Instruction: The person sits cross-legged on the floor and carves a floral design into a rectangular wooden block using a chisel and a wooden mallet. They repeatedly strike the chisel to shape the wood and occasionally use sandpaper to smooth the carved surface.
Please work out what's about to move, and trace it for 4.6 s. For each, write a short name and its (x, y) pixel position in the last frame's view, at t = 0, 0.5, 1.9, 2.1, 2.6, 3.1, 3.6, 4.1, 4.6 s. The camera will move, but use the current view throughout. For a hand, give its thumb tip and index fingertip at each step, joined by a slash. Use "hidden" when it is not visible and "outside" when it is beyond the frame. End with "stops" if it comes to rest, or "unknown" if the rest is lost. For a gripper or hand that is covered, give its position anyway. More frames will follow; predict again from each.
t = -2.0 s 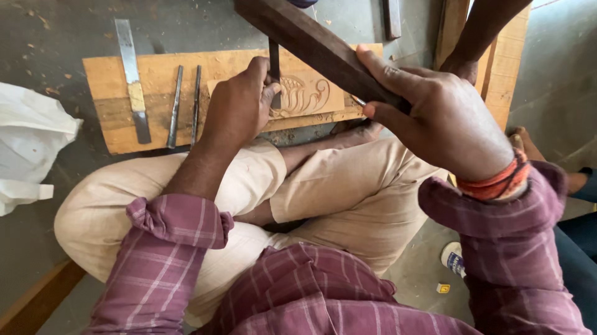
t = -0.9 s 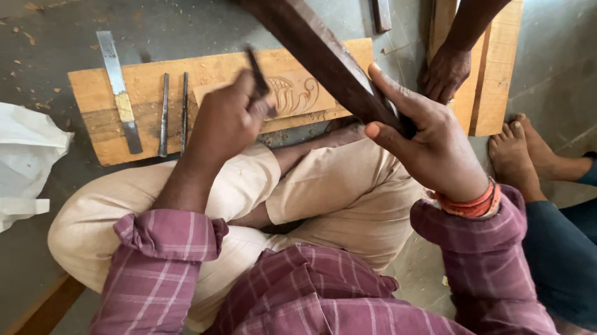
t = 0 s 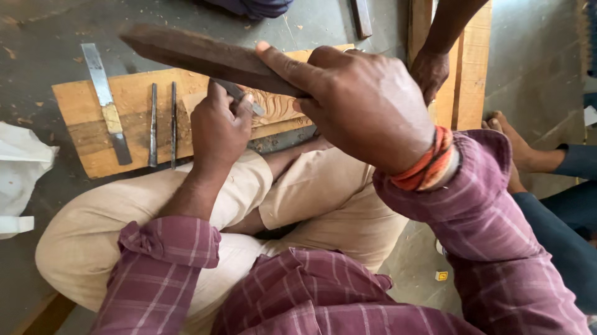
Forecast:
dark wooden mallet stick: (229, 63) (236, 64) (245, 73) (222, 48) (236, 57) (244, 68) (232, 53) (235, 57) (244, 58)
flat steel chisel: (238, 95) (239, 93) (243, 98) (229, 84) (234, 90) (246, 96) stops
left hand: (250, 94)/(235, 85) (252, 93)/(235, 91) (254, 97)/(239, 92) (249, 91)/(238, 83) (254, 94)/(239, 88) (258, 98)/(242, 96) stops
right hand: (294, 91)/(259, 39) (315, 81)/(262, 42) (309, 96)/(270, 51) (311, 104)/(277, 35) (317, 113)/(292, 48) (323, 100)/(283, 55) (313, 111)/(287, 52) (317, 116)/(293, 53) (322, 120)/(300, 55)

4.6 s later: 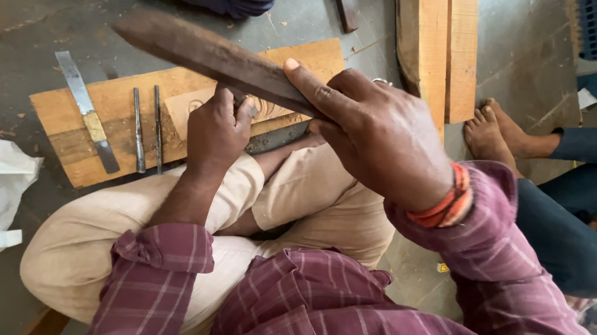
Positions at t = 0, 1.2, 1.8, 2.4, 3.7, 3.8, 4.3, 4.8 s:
dark wooden mallet stick: (233, 65) (218, 93) (233, 99) (235, 109) (380, 188) (378, 190) (377, 183) (376, 180)
flat steel chisel: (239, 98) hidden hidden hidden (253, 124) (236, 127) (245, 150) (191, 66)
left hand: (252, 99)/(238, 97) (247, 105)/(239, 102) (246, 108)/(241, 102) (247, 115)/(231, 103) (275, 130)/(260, 106) (256, 127)/(237, 101) (263, 151)/(236, 120) (213, 85)/(206, 61)
right hand: (314, 123)/(289, 61) (291, 124)/(257, 82) (290, 113)/(251, 81) (294, 110)/(254, 93) (365, 203)/(368, 205) (364, 204)/(369, 203) (360, 200)/(375, 197) (360, 199)/(376, 196)

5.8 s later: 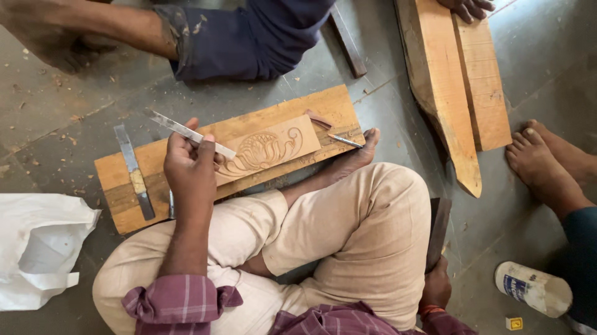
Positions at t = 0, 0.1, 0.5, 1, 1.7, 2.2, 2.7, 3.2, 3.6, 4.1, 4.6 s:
dark wooden mallet stick: (437, 234) (435, 234) (429, 225) (438, 227) (420, 231) (429, 258) (421, 230) stops
flat steel chisel: (191, 134) (196, 136) (203, 134) (201, 138) (283, 168) (129, 158) (154, 158) (169, 158) (159, 172) stops
small folded reddish sandpaper: (319, 120) (319, 120) (319, 120) (319, 120) (319, 120) (319, 120) (319, 120) (321, 116) (346, 106) (253, 164) (238, 157)
left hand: (210, 135)/(198, 119) (210, 133)/(203, 121) (200, 122)/(217, 121) (220, 134)/(217, 127) (295, 182)/(290, 175) (137, 167)/(134, 176) (154, 168)/(144, 170) (175, 163)/(158, 155) (262, 199)/(248, 171) (228, 185)/(195, 161) (226, 186)/(195, 153)
right hand: (514, 184)/(498, 153) (512, 181)/(497, 156) (491, 181)/(489, 162) (429, 248)/(438, 244) (403, 248)/(423, 239) (432, 211)/(437, 200) (277, 213)/(278, 205) (323, 120)/(318, 108) (349, 106)/(340, 102) (248, 170)/(251, 164) (236, 162)/(247, 165)

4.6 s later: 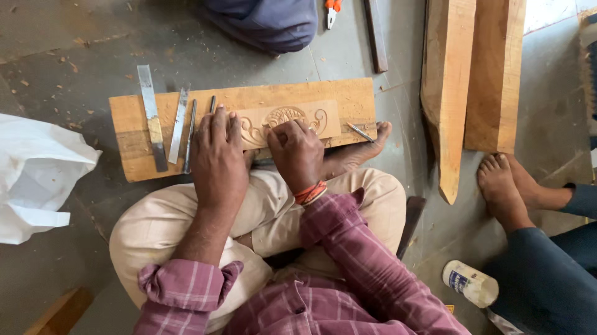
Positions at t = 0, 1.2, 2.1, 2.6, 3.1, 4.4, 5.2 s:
right hand: (271, 135)/(280, 140) (276, 129)/(282, 131) (282, 126)/(292, 130) (283, 128)/(291, 127) (280, 125)/(289, 127) (287, 125)/(295, 126) (293, 123)/(302, 125)

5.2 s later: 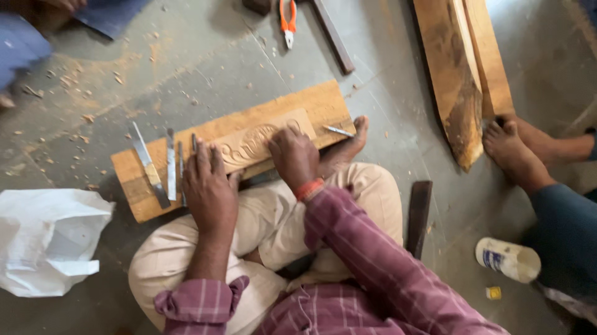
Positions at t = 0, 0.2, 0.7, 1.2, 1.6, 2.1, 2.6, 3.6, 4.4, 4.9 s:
small folded reddish sandpaper: hidden hidden hidden hidden hidden hidden hidden hidden (275, 194) (278, 214)
left hand: (240, 175)/(213, 145) (239, 175)/(214, 145) (239, 170)/(212, 141) (239, 172)/(213, 144) (239, 173)/(214, 142) (236, 176)/(211, 145) (238, 174)/(210, 144) (253, 177)/(215, 147) (272, 205)/(272, 190) (263, 203)/(277, 207)
right hand: (264, 139)/(273, 140) (269, 141)/(277, 142) (267, 134)/(275, 136) (261, 133)/(268, 134) (260, 128)/(266, 125) (253, 126)/(263, 120) (250, 129)/(254, 123) (281, 214)/(283, 212) (282, 193)/(280, 184) (286, 204)/(273, 192)

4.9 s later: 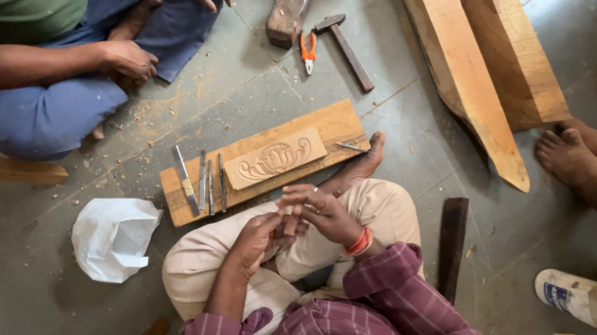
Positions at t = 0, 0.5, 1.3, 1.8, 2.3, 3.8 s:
small folded reddish sandpaper: (291, 221) (270, 192) (282, 163) (276, 164) (281, 156) (281, 154)
left hand: (281, 212)/(296, 216) (274, 195)/(272, 195) (286, 162)/(280, 166) (285, 160)/(280, 166) stops
right hand: (293, 212)/(281, 201) (313, 181)/(307, 173) (310, 184)/(303, 181) stops

